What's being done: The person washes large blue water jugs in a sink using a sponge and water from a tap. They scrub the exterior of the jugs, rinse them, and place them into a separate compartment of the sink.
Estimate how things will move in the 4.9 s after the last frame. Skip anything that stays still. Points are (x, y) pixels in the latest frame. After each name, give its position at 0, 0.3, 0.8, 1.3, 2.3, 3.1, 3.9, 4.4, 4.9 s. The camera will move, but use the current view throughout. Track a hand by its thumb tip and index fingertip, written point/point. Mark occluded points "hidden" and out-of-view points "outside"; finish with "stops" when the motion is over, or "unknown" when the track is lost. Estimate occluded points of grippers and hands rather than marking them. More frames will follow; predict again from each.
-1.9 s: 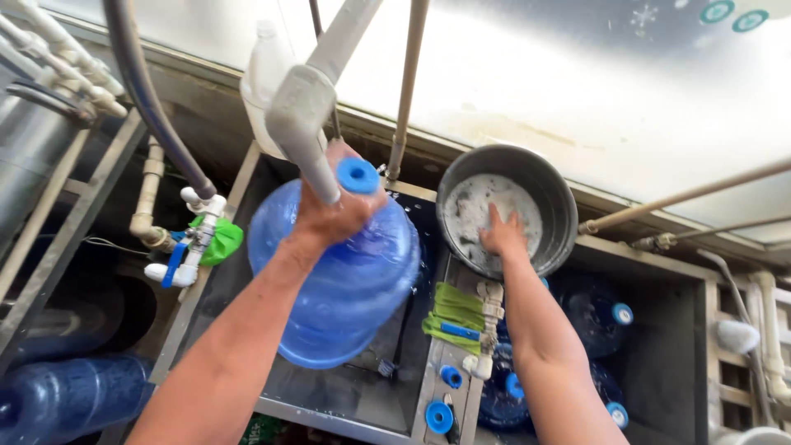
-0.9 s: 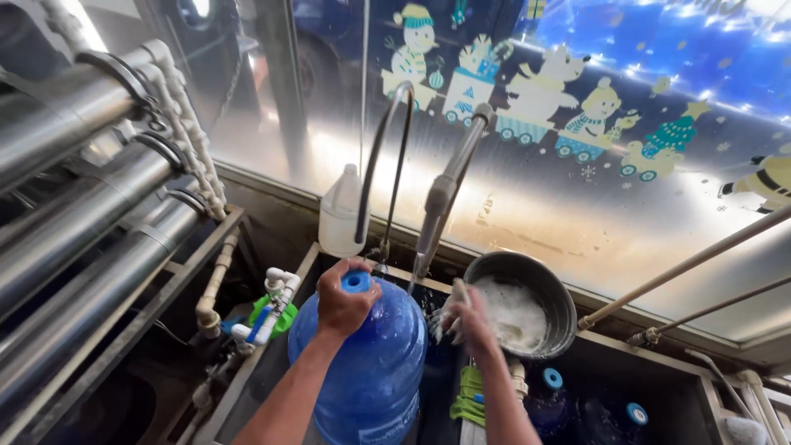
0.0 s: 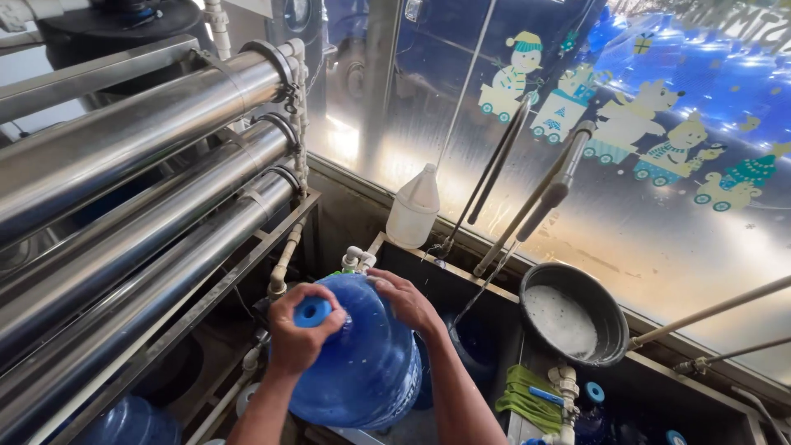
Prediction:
blue water jug with light blue cap: (350, 355) (330, 363) (338, 364) (330, 357) (328, 358) (324, 351) (331, 349) stops
white sponge pad: (374, 277) (427, 346) (425, 350) (422, 353) (423, 374) hidden hidden hidden hidden
left hand: (344, 310)/(335, 306) (261, 302)/(241, 293) (338, 313)/(320, 305) (261, 299)/(241, 297) (245, 303)/(230, 309) (243, 295)/(229, 296) (280, 316)/(278, 311) (248, 286)/(232, 290) (275, 313)/(274, 302)
right hand: (375, 280)/(363, 271) (420, 357)/(419, 349) (341, 310)/(327, 295) (424, 360)/(425, 350) (422, 376)/(429, 368) (411, 338)/(410, 316) (357, 286)/(345, 279) (358, 351)/(375, 329) (388, 308)/(382, 300)

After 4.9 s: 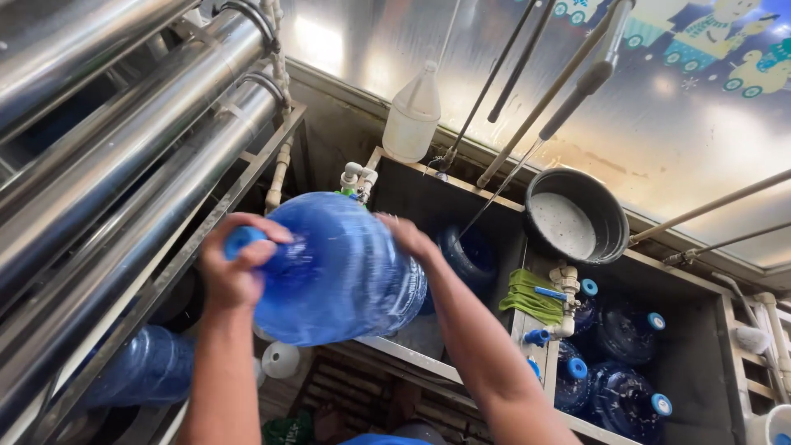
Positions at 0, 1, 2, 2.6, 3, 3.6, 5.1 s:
blue water jug with light blue cap: (337, 268) (311, 275) (312, 271) (390, 264) (378, 293) (369, 268) hidden
white sponge pad: hidden (409, 240) (422, 266) (422, 317) (438, 327) (351, 286) hidden
left hand: (273, 239)/(269, 228) (202, 246)/(200, 240) (195, 243)/(182, 243) (401, 262)/(395, 246) (387, 312)/(382, 292) (308, 300)/(302, 289) unknown
right hand: (385, 227)/(378, 219) (404, 257)/(399, 238) (418, 283)/(415, 266) (419, 305)/(416, 303) (435, 317)/(433, 313) (346, 286)/(345, 286) unknown

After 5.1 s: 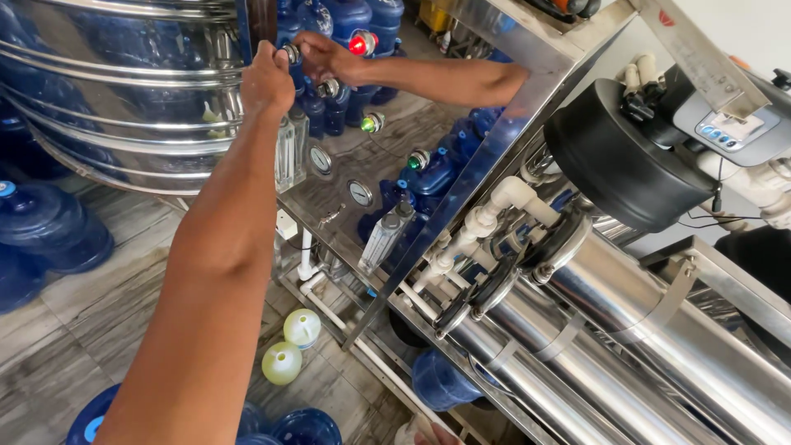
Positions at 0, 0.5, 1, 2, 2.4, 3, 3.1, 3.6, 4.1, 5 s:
left hand: (279, 49)/(275, 66) (343, 182)/(328, 187) outside/(262, 411) outside outside outside outside outside outside outside

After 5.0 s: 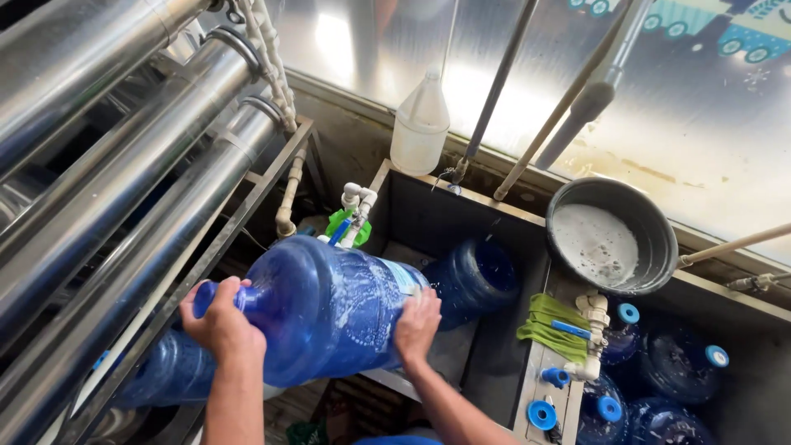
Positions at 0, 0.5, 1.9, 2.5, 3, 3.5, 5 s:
white sponge pad: (414, 297) (381, 247) (342, 259) (390, 314) (373, 241) (335, 298) (370, 238)
uncapped blue water jug with label: (328, 311) (324, 306) (312, 317) (302, 318) (299, 318) (302, 311) (311, 331)
left hand: (238, 279)/(206, 281) (266, 285)/(242, 267) (250, 268)/(226, 258) (217, 254)/(193, 256) (224, 280)/(201, 268) (209, 259)/(181, 264) (278, 324)/(254, 302)
right hand: (410, 301)/(418, 288) (377, 251)/(363, 238) (337, 248)/(330, 223) (386, 314)/(398, 292) (369, 238)/(351, 238) (321, 305)/(344, 263) (358, 232)/(343, 238)

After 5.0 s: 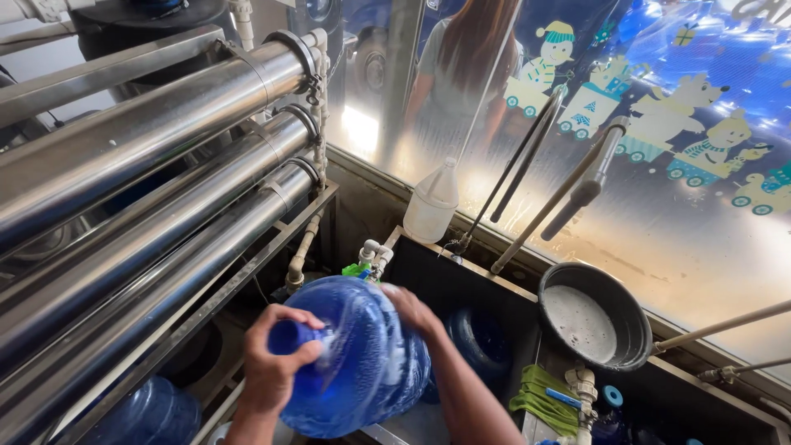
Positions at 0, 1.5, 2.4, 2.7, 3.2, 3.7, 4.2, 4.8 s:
white sponge pad: (389, 290) (341, 374) (413, 371) (332, 348) (389, 281) (353, 352) (386, 284) (310, 316)
uncapped blue water jug with label: (350, 356) (371, 340) (335, 358) (337, 346) (345, 342) (339, 354) (334, 348) (327, 346)
left hand: (322, 346)/(306, 324) (335, 310)/(322, 294) (263, 317)/(243, 301) (262, 302)/(240, 304) (311, 312)/(296, 295) (270, 309)/(251, 307) (303, 352)/(297, 324) (236, 322)/(225, 307)
right hand: (381, 283)/(364, 288) (331, 366)/(340, 355) (411, 365)/(421, 349) (316, 357)/(339, 323) (376, 287)/(367, 289) (328, 357)/(348, 329) (384, 288)/(368, 275) (302, 320)/(299, 295)

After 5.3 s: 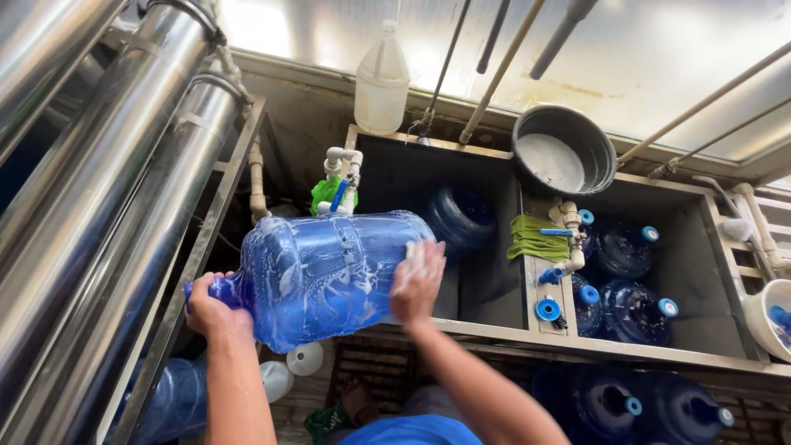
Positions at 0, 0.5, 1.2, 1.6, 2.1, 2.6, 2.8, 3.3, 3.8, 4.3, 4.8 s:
white sponge pad: (414, 260) (349, 209) (363, 199) (429, 258) (437, 245) (428, 232) (405, 232) (427, 230) (413, 302) (412, 216) hidden
uncapped blue water jug with label: (331, 277) (334, 271) (343, 257) (330, 258) (332, 266) (337, 248) (312, 276) (313, 263) (300, 274) (314, 260) (364, 243)
left hand: (210, 274)/(210, 281) (246, 288)/(224, 267) (237, 254)/(217, 247) (203, 216)/(170, 239) (205, 231)/(204, 235) (232, 211)/(217, 209) (194, 240)/(202, 239) (202, 203)/(207, 207) (209, 265)/(187, 246) (171, 274)/(173, 240) (271, 251)/(270, 217)
right hand: (409, 263)/(413, 244) (347, 208)/(325, 203) (362, 193)/(339, 195) (426, 260)/(416, 242) (438, 246)/(425, 234) (427, 224)/(419, 216) (404, 238)/(395, 228) (426, 226)/(417, 227) (398, 311)/(419, 287) (409, 220)/(400, 214) (458, 286)/(447, 285)

